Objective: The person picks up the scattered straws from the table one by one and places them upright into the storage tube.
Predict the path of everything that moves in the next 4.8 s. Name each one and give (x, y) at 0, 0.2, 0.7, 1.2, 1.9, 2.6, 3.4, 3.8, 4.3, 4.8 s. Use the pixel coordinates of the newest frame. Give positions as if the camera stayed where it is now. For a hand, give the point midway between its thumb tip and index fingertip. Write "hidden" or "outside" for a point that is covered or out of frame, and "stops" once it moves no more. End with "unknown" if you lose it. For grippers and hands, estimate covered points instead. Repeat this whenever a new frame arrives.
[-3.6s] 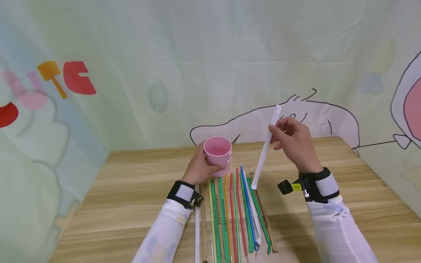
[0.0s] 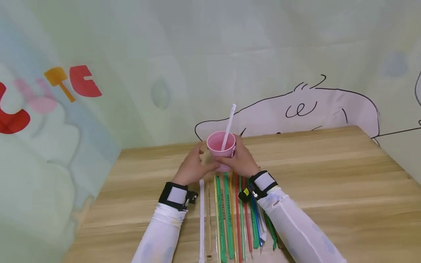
white paper-wrapped straw: (202, 221) (202, 221) (203, 222) (197, 222) (185, 181) (185, 120) (205, 137) stops
left hand: (203, 153) (196, 169) (195, 195) (192, 194) (178, 165) (178, 118) (196, 139) (200, 144) (208, 145) (214, 145)

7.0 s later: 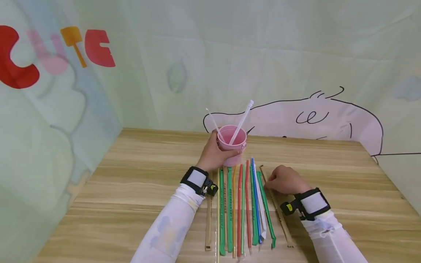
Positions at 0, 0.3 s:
brown paper-wrapped straw: (276, 207) (280, 199)
right hand: (259, 187) (263, 179)

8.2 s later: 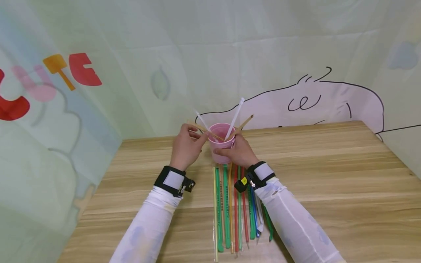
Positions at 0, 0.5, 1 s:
left hand: (195, 131) (205, 135) (213, 138)

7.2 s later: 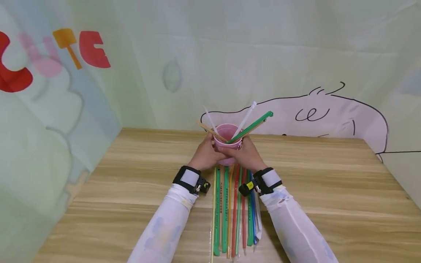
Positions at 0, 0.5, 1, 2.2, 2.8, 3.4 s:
yellow straw in clear wrapper: (214, 213) (214, 213) (212, 214) (209, 183) (191, 114) (206, 128)
left hand: (217, 142) (207, 158) (206, 178) (200, 154) (177, 108) (196, 124)

